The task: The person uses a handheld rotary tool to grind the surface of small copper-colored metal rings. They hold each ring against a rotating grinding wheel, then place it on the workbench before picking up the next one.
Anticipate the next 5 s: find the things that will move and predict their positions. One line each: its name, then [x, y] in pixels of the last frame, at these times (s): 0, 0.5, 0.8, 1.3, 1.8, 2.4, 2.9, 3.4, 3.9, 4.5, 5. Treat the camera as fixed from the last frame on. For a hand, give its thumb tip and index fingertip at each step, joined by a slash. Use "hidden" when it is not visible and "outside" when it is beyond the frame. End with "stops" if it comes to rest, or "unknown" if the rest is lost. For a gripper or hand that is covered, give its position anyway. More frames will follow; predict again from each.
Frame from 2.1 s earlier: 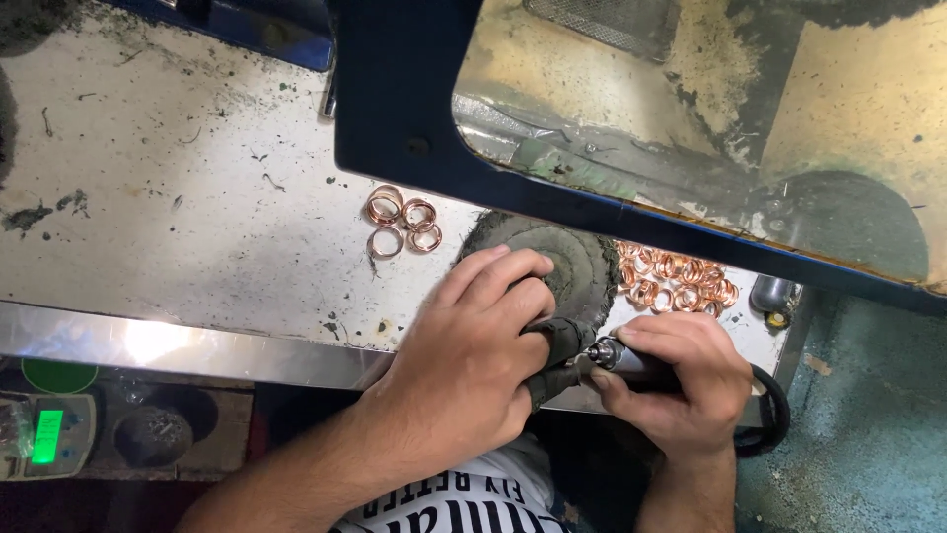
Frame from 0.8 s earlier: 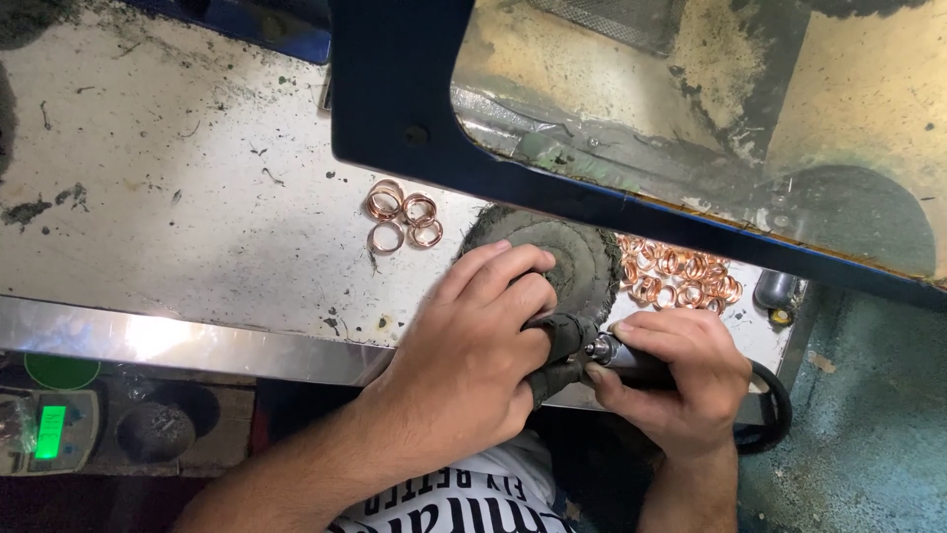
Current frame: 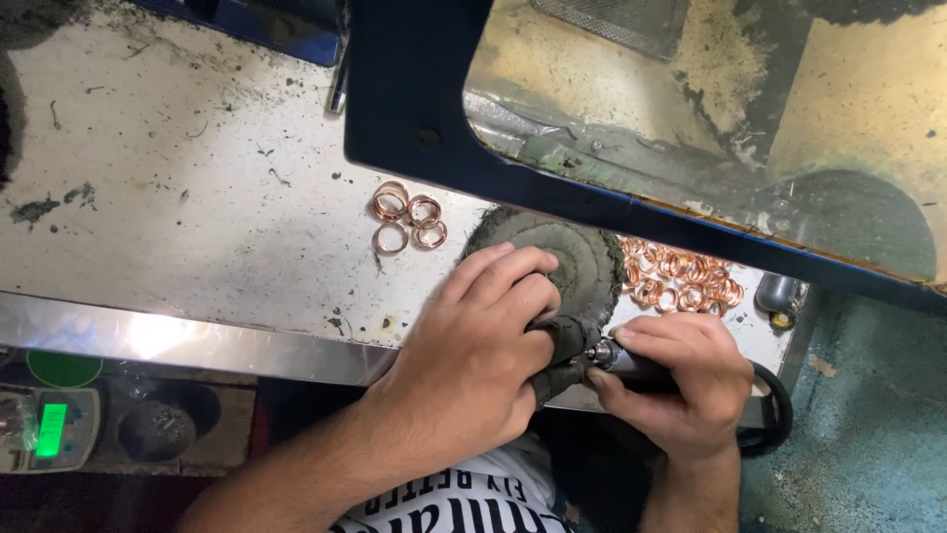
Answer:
handheld rotary tool: [636, 361] [706, 353] [696, 348] [694, 347] [698, 353] [701, 347] [754, 359] [803, 412] [767, 362] [754, 361] [745, 352]
copper-colored ring: [577, 360] [574, 357] [578, 356] [577, 358] [466, 286] hidden hidden hidden hidden hidden hidden
left hand: [516, 373]/[527, 365] [521, 373]/[523, 368] [523, 374]/[521, 365] [526, 377]/[524, 368] [432, 320]/[421, 283] [386, 314]/[337, 229] [472, 404]/[496, 385] [520, 385]/[544, 357] [551, 396]/[539, 354] [533, 379]/[553, 311] [550, 387]/[562, 302]
right hand: [590, 368]/[624, 337] [663, 351]/[717, 334] [660, 345]/[707, 326] [657, 344]/[702, 325] [662, 337]/[712, 315] [662, 334]/[715, 312] [725, 348]/[765, 332] [790, 419]/[801, 376] [711, 338]/[767, 335] [692, 343]/[761, 336] [694, 332]/[749, 319]

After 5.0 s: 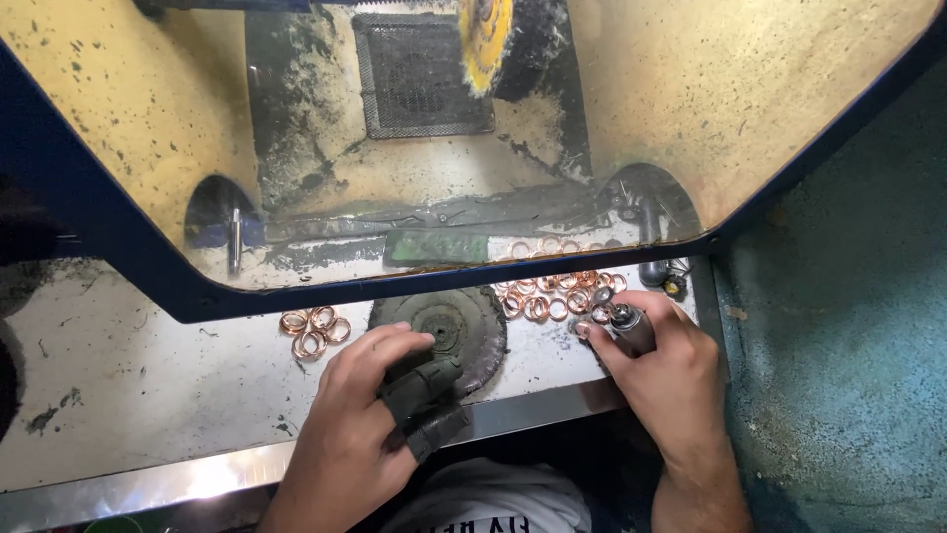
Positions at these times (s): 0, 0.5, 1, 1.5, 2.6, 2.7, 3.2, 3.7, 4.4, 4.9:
handheld rotary tool: [632, 330] [549, 347] [550, 343] [544, 343] [548, 312] [548, 298] [541, 285] [571, 353] [536, 368] [533, 377]
copper-colored ring: [583, 330] [495, 379] [478, 380] [475, 381] [473, 380] [476, 380] [476, 379] [472, 380] [481, 380] [477, 388]
left hand: [450, 420]/[430, 349] [469, 425]/[446, 345] [459, 392]/[452, 376] [481, 397]/[445, 381] [460, 398]/[457, 374] [473, 397]/[454, 379] [466, 396]/[463, 367] [473, 397]/[456, 379] [434, 410]/[438, 397] [442, 408]/[446, 393]
right hand: [590, 328]/[621, 302] [504, 373]/[538, 319] [503, 365]/[527, 319] [493, 379]/[526, 312] [522, 323]/[552, 282] [518, 301]/[556, 286] [513, 284]/[567, 295] [554, 358]/[570, 333] [502, 381]/[522, 348] [506, 391]/[523, 353]

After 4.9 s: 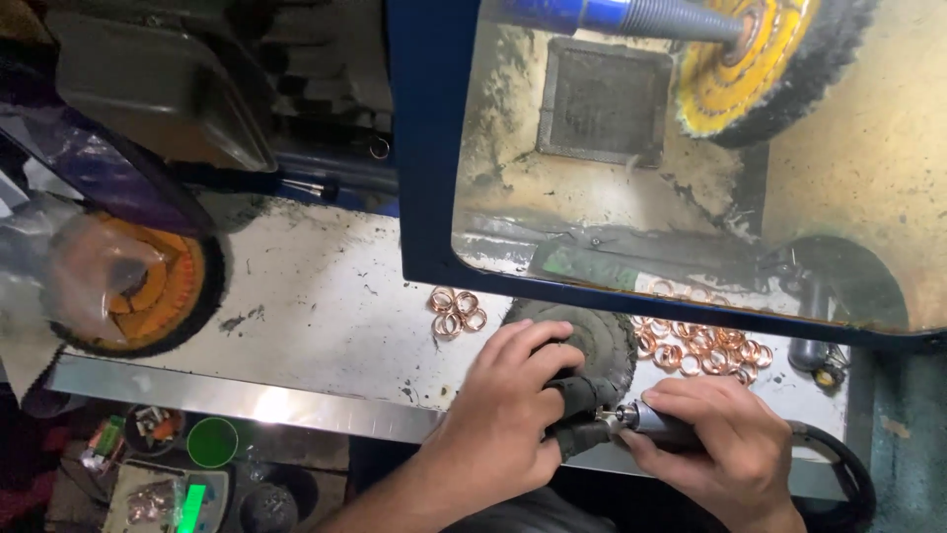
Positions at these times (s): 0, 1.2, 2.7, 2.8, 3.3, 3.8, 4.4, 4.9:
left hand: [563, 424]/[568, 410] [574, 429]/[573, 408] [543, 422]/[551, 420] stops
right hand: [623, 428]/[653, 396] [632, 432]/[659, 417] [622, 424]/[648, 390] stops

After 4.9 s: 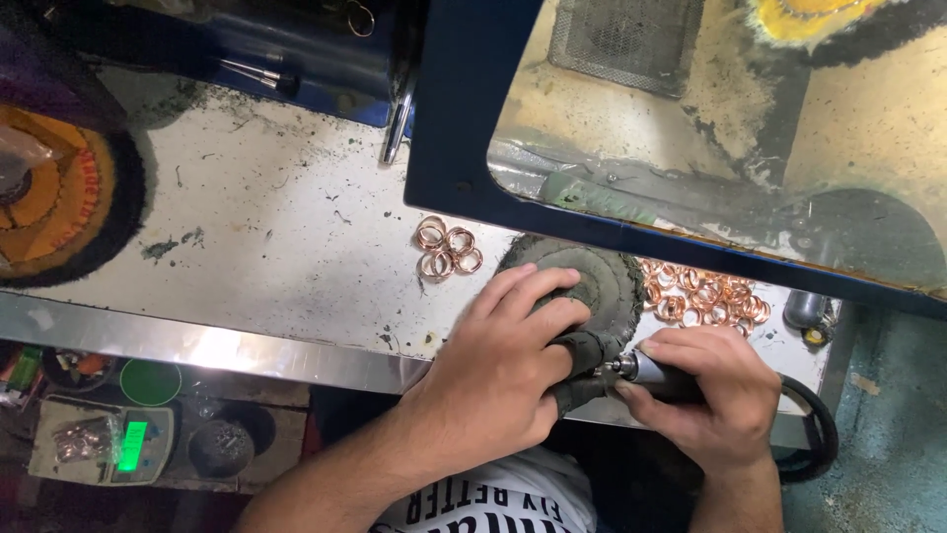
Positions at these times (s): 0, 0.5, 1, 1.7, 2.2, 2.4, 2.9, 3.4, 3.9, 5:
handheld rotary tool: [658, 373] [659, 374] [658, 374] [660, 374] [661, 373] [661, 375] [663, 375] [658, 375] [657, 376] [767, 408]
right hand: [618, 381]/[649, 348] [615, 384]/[647, 350] [617, 384]/[647, 350] [618, 381]/[651, 350] [620, 378]/[651, 345] [619, 381]/[651, 349] [619, 382]/[651, 351] [615, 384]/[647, 351] [617, 383]/[650, 350] [786, 409]/[755, 383]

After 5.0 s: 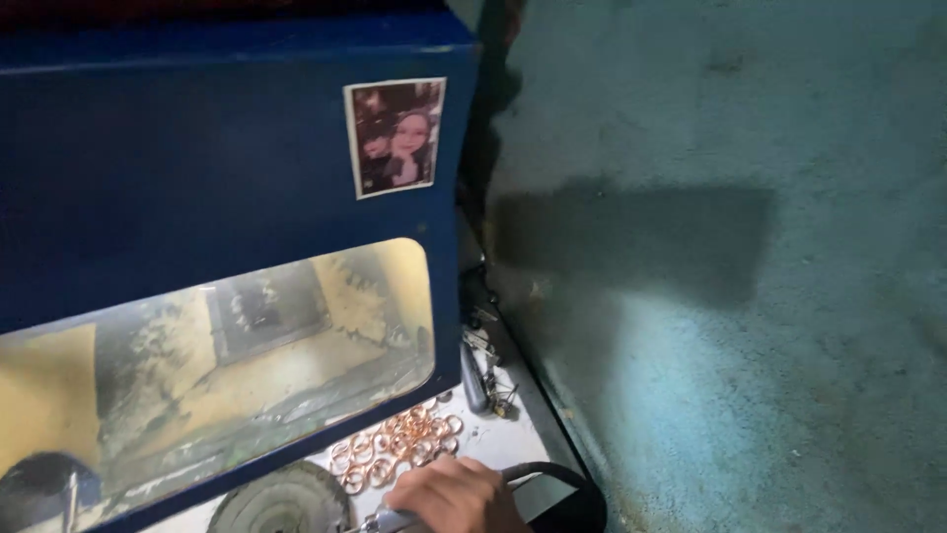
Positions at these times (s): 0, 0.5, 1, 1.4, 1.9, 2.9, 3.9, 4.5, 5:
handheld rotary tool: [397, 520] [406, 518] [415, 516] [415, 504] [419, 491] [413, 451] outside [364, 495] [379, 497]
right hand: [393, 515]/[393, 504] [425, 489]/[407, 487] [397, 527]/[403, 499] outside/[402, 475] [394, 507]/[414, 464] [402, 469]/[400, 428] outside/[290, 520] outside/[338, 461] outside/[362, 457]

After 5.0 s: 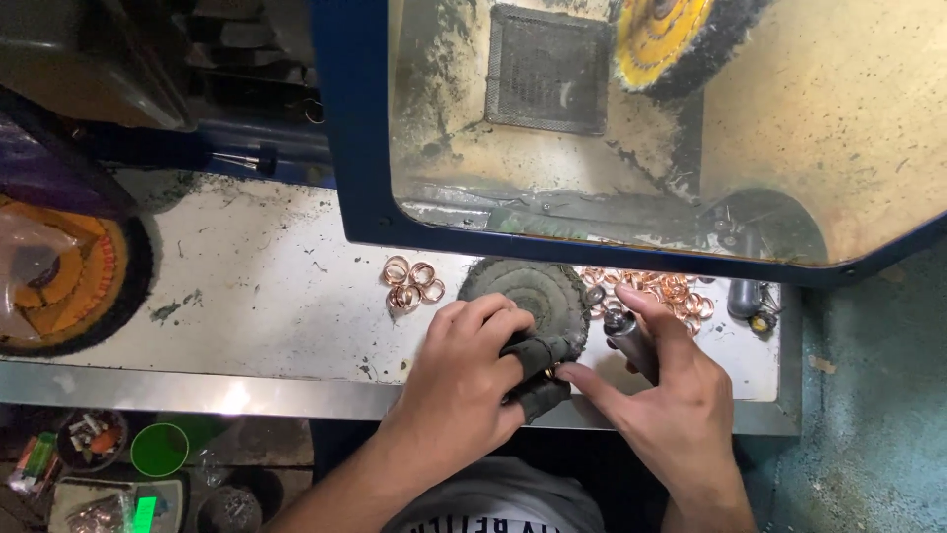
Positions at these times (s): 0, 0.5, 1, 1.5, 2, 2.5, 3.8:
handheld rotary tool: [632, 343] [656, 313] [618, 285] [651, 336] [636, 342] [669, 369] [608, 375]
right hand: [565, 375]/[626, 297] [625, 319]/[663, 295] [597, 289]/[644, 310] [607, 348]/[660, 309] [582, 366]/[650, 314] [639, 369]/[677, 347] [573, 385]/[602, 356]

